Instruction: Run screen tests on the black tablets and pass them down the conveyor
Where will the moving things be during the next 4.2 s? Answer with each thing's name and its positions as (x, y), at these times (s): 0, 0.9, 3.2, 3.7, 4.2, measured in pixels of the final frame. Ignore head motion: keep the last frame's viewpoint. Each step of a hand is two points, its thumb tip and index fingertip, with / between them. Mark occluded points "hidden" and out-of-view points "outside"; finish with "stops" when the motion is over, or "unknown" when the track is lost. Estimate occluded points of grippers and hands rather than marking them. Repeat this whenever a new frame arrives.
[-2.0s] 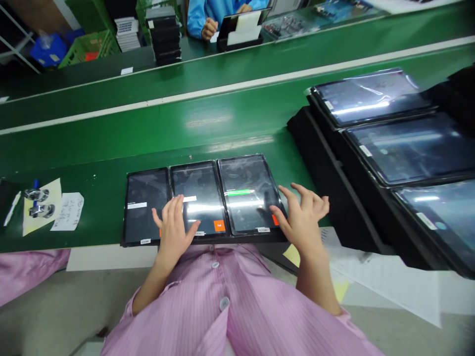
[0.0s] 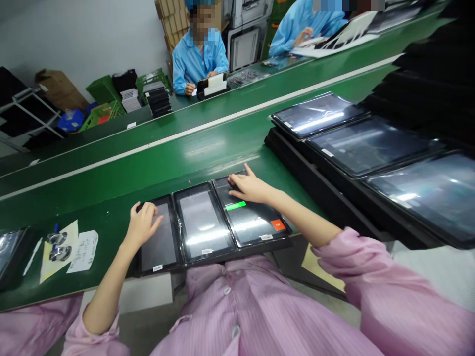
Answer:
left hand: (160, 215)/(156, 215) (148, 210)/(142, 211) (191, 190)/(194, 180) (154, 202)/(157, 192) (144, 237)/(148, 228)
right hand: (228, 190)/(231, 184) (233, 184)/(233, 178) (244, 166)/(242, 172) (256, 160)/(254, 163) (261, 205)/(253, 196)

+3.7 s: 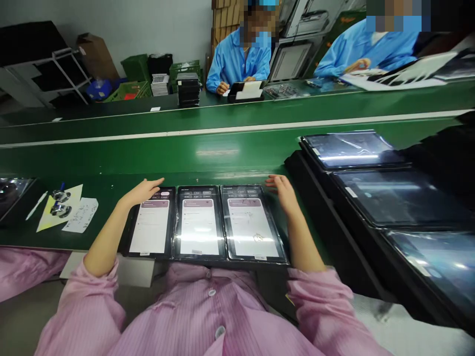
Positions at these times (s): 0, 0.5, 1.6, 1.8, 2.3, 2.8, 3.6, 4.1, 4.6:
left hand: (159, 188)/(164, 179) (142, 218)/(148, 210) (151, 209)/(153, 193) (157, 232)/(161, 215) (163, 214)/(165, 200) (179, 193)/(179, 186) (174, 200)/(176, 188) (177, 196)/(175, 190) (200, 193)/(203, 181)
right hand: (274, 176)/(269, 178) (272, 224)/(266, 212) (213, 214)/(218, 192) (228, 227)/(229, 210) (210, 235)/(212, 214) (261, 228)/(263, 216) (268, 206)/(269, 205) (267, 205)/(267, 199) (268, 205)/(266, 199)

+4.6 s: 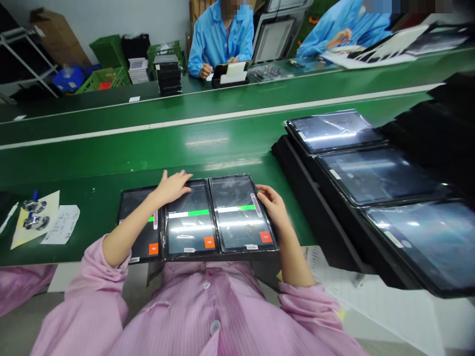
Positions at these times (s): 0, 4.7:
left hand: (188, 188)/(190, 175) (128, 197)/(125, 192)

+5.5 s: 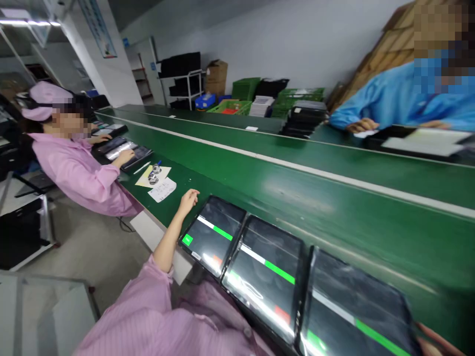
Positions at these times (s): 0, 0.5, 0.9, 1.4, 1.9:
left hand: (195, 195)/(198, 196) (185, 230)/(189, 212) (186, 233)/(187, 210) (191, 215)/(193, 208) (255, 215)/(248, 214)

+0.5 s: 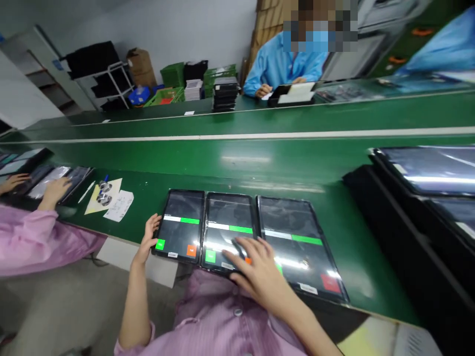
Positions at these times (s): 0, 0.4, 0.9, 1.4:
left hand: (156, 236)/(156, 216) (158, 239)/(153, 215) (157, 219)/(159, 210) (211, 192)/(207, 193)
right hand: (235, 269)/(230, 251) (220, 281)/(221, 257) (302, 276)/(296, 257) (314, 214)/(310, 211)

